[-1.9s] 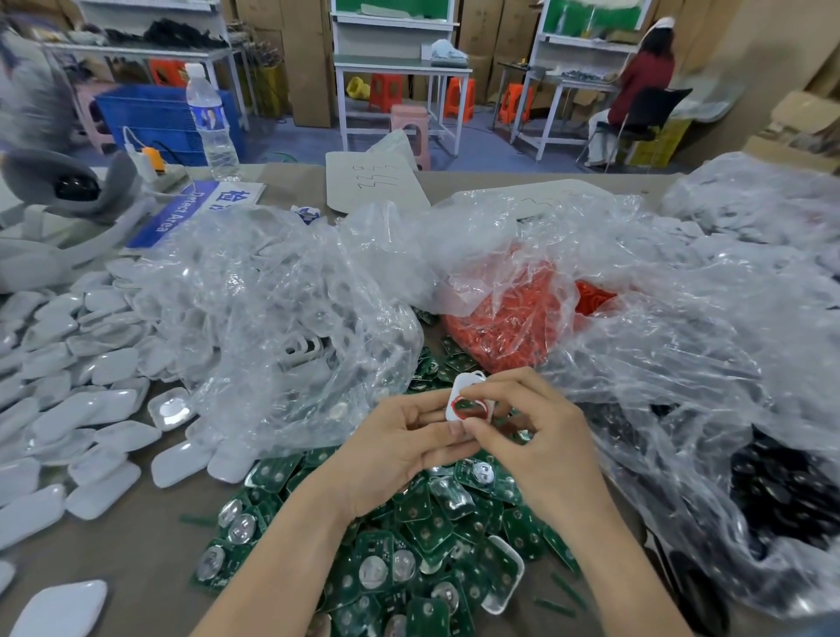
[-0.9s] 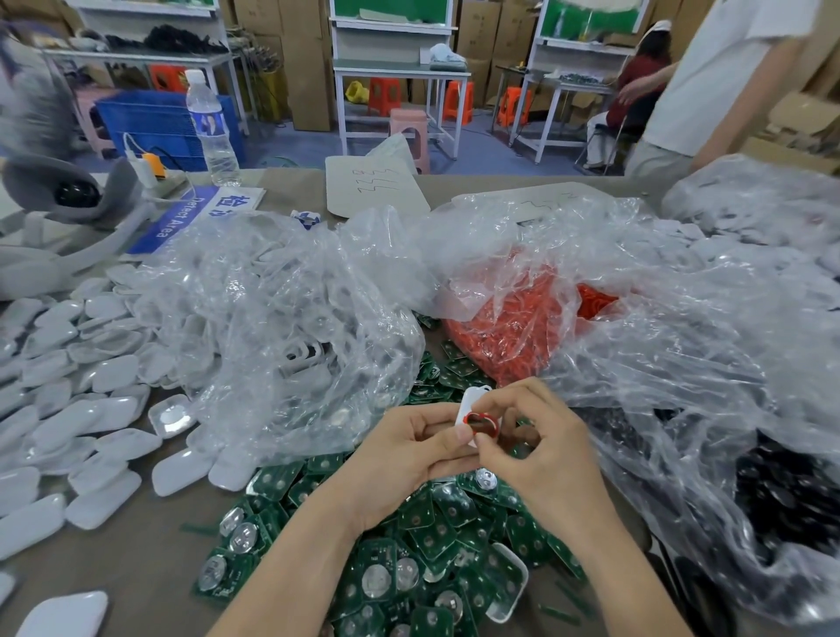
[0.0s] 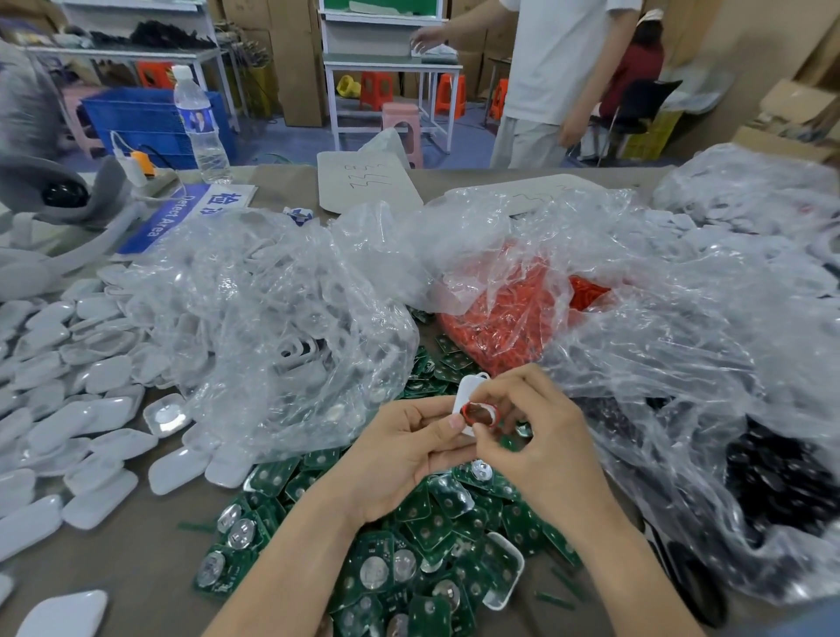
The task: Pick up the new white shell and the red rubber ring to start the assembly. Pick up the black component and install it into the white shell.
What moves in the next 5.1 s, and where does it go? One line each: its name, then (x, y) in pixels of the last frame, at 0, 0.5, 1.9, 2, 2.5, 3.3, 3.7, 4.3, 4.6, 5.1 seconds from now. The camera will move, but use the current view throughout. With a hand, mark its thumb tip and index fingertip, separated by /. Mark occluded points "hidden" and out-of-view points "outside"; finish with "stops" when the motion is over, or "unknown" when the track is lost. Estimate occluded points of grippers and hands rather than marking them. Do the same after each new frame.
white plastic shell: (474, 402) (468, 399) (466, 391) (466, 392) (459, 402) (473, 411) (465, 414) (470, 425) (448, 423) (439, 416)
red rubber ring: (476, 414) (472, 409) (464, 402) (463, 404) (461, 417) (464, 408) (466, 403) (471, 412) (451, 409) (440, 403)
black oval component: hidden hidden hidden hidden hidden hidden hidden (723, 444) (497, 440) (479, 434)
left hand: (467, 413)/(497, 403) (468, 416)/(491, 401) (459, 409)/(483, 395) (459, 409)/(481, 400) (462, 402)/(467, 398) (452, 387)/(491, 400) (462, 422)/(469, 374) (464, 423)/(481, 406) (458, 405)/(466, 407) (440, 397)/(452, 381)
right hand: (474, 428)/(470, 408) (465, 423)/(459, 401) (474, 393)/(465, 396) (471, 393)/(463, 396) (468, 401)/(455, 396) (484, 423)/(479, 409) (741, 466)/(744, 459) (695, 411)/(709, 398) (478, 414)/(487, 417) (483, 420)/(495, 422)

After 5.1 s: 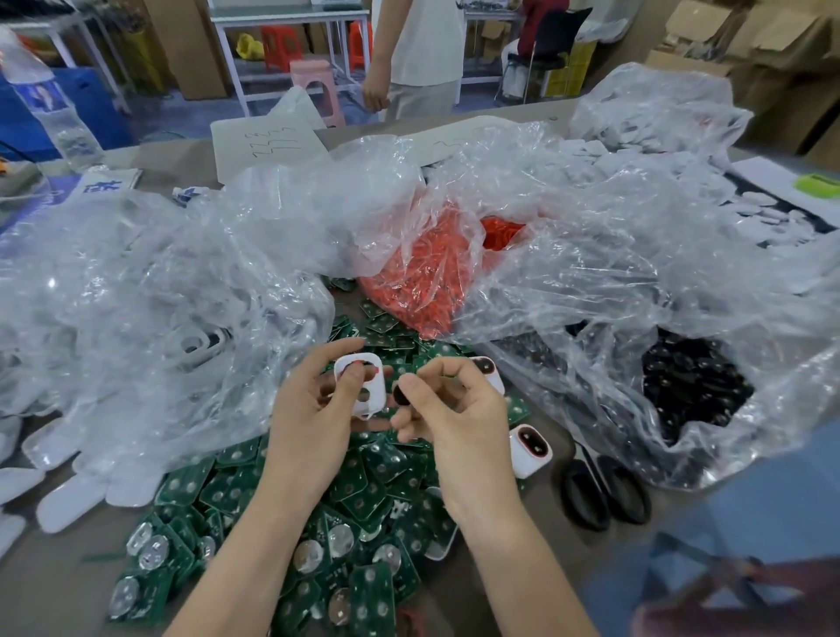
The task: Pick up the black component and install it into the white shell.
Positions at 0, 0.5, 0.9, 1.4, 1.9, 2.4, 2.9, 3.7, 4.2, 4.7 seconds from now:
white plastic shell: (361, 384) (377, 369) (381, 358) (379, 361) (373, 374) (388, 382) (401, 390) (401, 388) (397, 385) (413, 435)
red rubber ring: (360, 370) (375, 356) (374, 357) (374, 357) (380, 366) (399, 376) (412, 386) (411, 383) (406, 382) hidden
black oval component: (400, 394) (409, 370) (405, 368) (411, 373) (425, 371) (399, 376) (412, 385) (411, 382) (406, 381) (393, 377)
left hand: (360, 364)/(369, 345) (361, 359)/(378, 325) (390, 376)/(384, 327) (395, 379)/(390, 330) (415, 395)/(394, 348) (418, 402)/(409, 352) (416, 413)/(421, 350) (419, 409)/(418, 352) (422, 402)/(420, 353) (419, 390)/(439, 361)
right hand: (403, 379)/(415, 379) (412, 380)/(404, 354) (406, 383)/(392, 352) (411, 380)/(412, 375) (422, 384)/(435, 362) (418, 380)/(408, 376) (400, 388)/(399, 377) (403, 392)/(399, 381) (384, 390)/(391, 368) (414, 414)/(415, 412)

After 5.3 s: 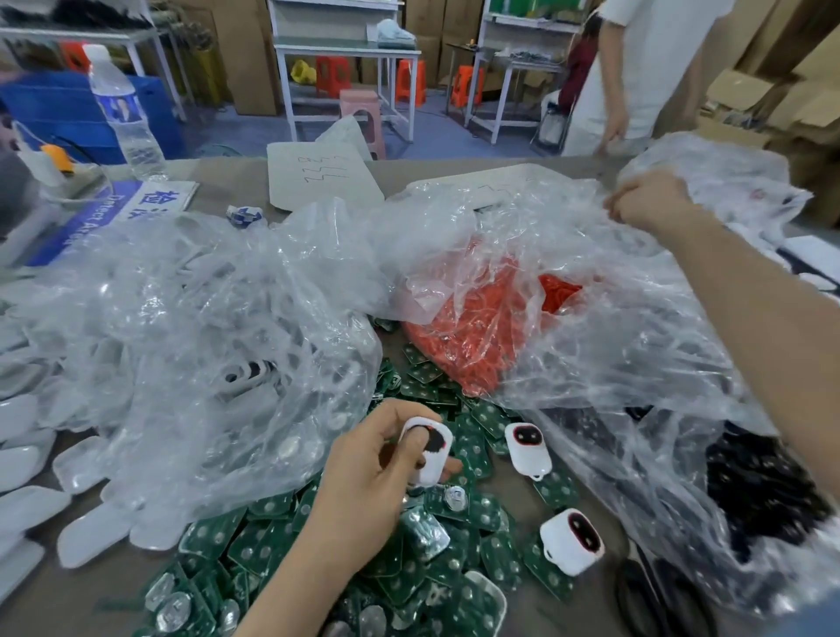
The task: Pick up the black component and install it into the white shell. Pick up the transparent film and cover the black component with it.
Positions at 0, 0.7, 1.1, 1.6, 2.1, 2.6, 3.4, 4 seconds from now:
white plastic shell: (425, 450) (408, 423) (409, 426) (407, 422) (405, 437) (400, 436) (417, 446) (432, 444)
black oval component: (429, 439) (410, 411) (411, 414) (405, 410) (398, 424) (393, 421) (404, 436) (418, 443)
small white button: hidden hidden hidden hidden (449, 448) (449, 452) (469, 461) (471, 452)
left hand: (420, 427)/(446, 432) (411, 410)/(431, 401) (412, 411)/(428, 407) (406, 412)/(417, 387) (406, 420)/(414, 404) (398, 413)/(416, 405) (413, 426)/(422, 429) (423, 434)/(417, 432)
right hand: (614, 203)/(611, 201) (570, 244)/(571, 241) (607, 236)/(610, 227) (553, 228)/(556, 214) (452, 464)/(447, 448) (454, 463)/(454, 452) (471, 481)/(466, 466) (461, 455)/(476, 440)

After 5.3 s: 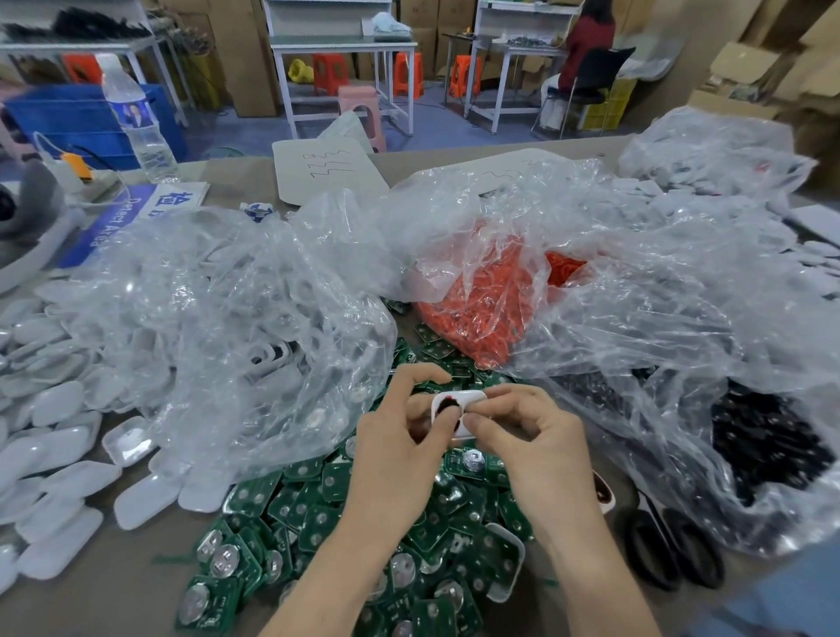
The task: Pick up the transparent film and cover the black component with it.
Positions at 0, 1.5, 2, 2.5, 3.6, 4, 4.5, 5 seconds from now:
white plastic shell: (458, 412) (470, 417) (468, 414) (466, 406) (463, 406) (438, 389) (439, 395) (443, 398)
black oval component: (448, 410) (459, 420) (455, 417) (453, 411) (452, 410) (427, 393) (427, 398) (430, 401)
small white button: hidden hidden (479, 412) (475, 403) (473, 403) (448, 387) (451, 394) hidden
translucent film cover: hidden hidden hidden hidden hidden (436, 214) (484, 370) (455, 396)
left hand: (455, 406)/(457, 380) (479, 450)/(479, 399) (475, 444)/(473, 396) (473, 433)/(461, 392) (473, 428)/(462, 383) (454, 413)/(438, 370) (457, 423)/(448, 371) (456, 427)/(454, 379)
right hand: (460, 419)/(463, 411) (477, 413)/(478, 397) unknown

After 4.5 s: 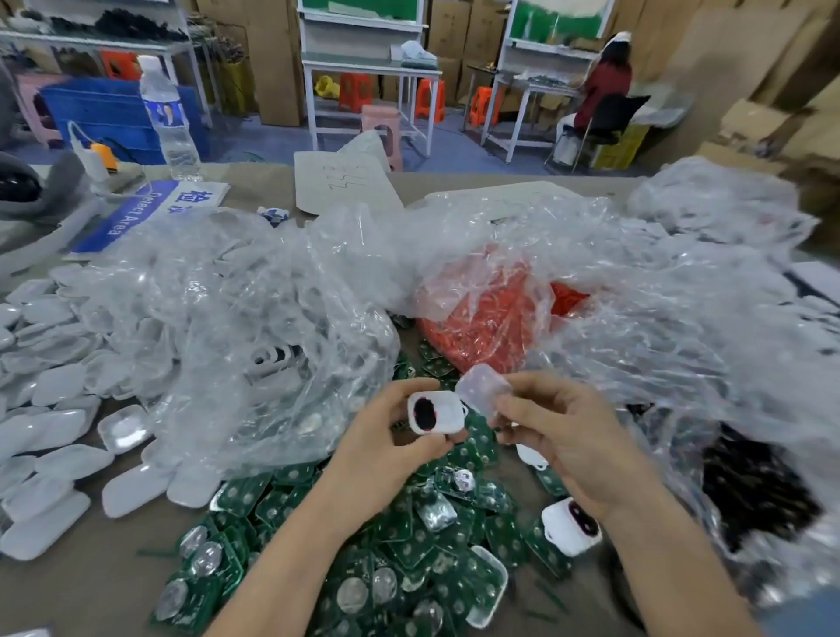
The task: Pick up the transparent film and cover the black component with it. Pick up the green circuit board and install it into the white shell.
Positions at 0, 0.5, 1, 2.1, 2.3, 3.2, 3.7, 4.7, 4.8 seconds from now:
white plastic shell: (436, 412) (440, 415) (438, 415) (437, 420) (431, 418) (421, 415) (426, 416) (449, 440) (451, 441)
black oval component: (424, 414) (427, 418) (427, 416) (425, 418) (419, 420) (411, 421) (413, 422) (435, 442) (437, 443)
translucent film cover: (483, 391) (452, 415) (439, 413) (436, 418) (431, 418) (421, 415) (426, 416) (448, 440) (450, 441)
green circuit board: hidden hidden hidden hidden hidden (475, 478) (463, 479) (500, 413) (500, 412)
left hand: (451, 441)/(447, 389) (450, 445)/(452, 397) (452, 443)/(451, 396) (444, 422)/(443, 404) (436, 423)/(445, 390) (419, 414)/(436, 391) (411, 418)/(443, 396) (430, 451)/(469, 420) (429, 454)/(471, 422)
right hand: (490, 406)/(481, 392) (467, 411)/(472, 402) (451, 404)/(453, 397) (447, 402)/(449, 405) (466, 385)/(459, 383) (442, 494)/(452, 473) (462, 487)/(476, 472) (514, 430)/(510, 397) (513, 431)/(508, 391)

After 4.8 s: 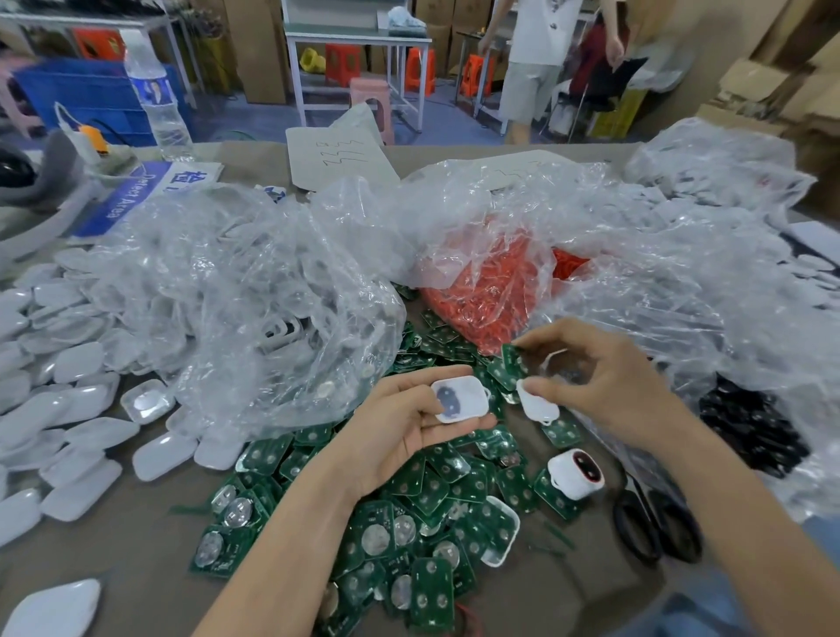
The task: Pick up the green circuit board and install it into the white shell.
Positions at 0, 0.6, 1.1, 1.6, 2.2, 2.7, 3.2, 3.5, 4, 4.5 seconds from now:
white plastic shell: (461, 398) (461, 409) (462, 411) (466, 411) (472, 403) (474, 398) (476, 409) (476, 413) (456, 397) (448, 392)
black oval component: (448, 401) hidden hidden hidden hidden hidden hidden (467, 417) (444, 395) (435, 389)
translucent film cover: (459, 398) hidden hidden hidden hidden hidden hidden (474, 417) (456, 397) (448, 392)
green circuit board: (507, 368) (471, 404) (470, 408) (470, 408) (472, 403) (474, 400) (477, 409) (480, 398) (609, 434) hidden
left hand: (440, 412)/(479, 379) (459, 420)/(492, 391) (453, 422)/(485, 391) (455, 411)/(485, 391) (459, 409)/(487, 380) (461, 413)/(491, 370) (455, 414)/(491, 385) (462, 417)/(494, 391) (459, 398)/(469, 377) (450, 391)/(460, 370)
right hand: (520, 386)/(514, 348) (464, 423)/(454, 384) (467, 429)/(458, 391) (468, 428)/(459, 391) (481, 412)/(487, 370) (463, 428)/(461, 386) (460, 431)/(467, 405) (480, 418)/(500, 403) (600, 423)/(603, 394) (520, 436)/(529, 417)

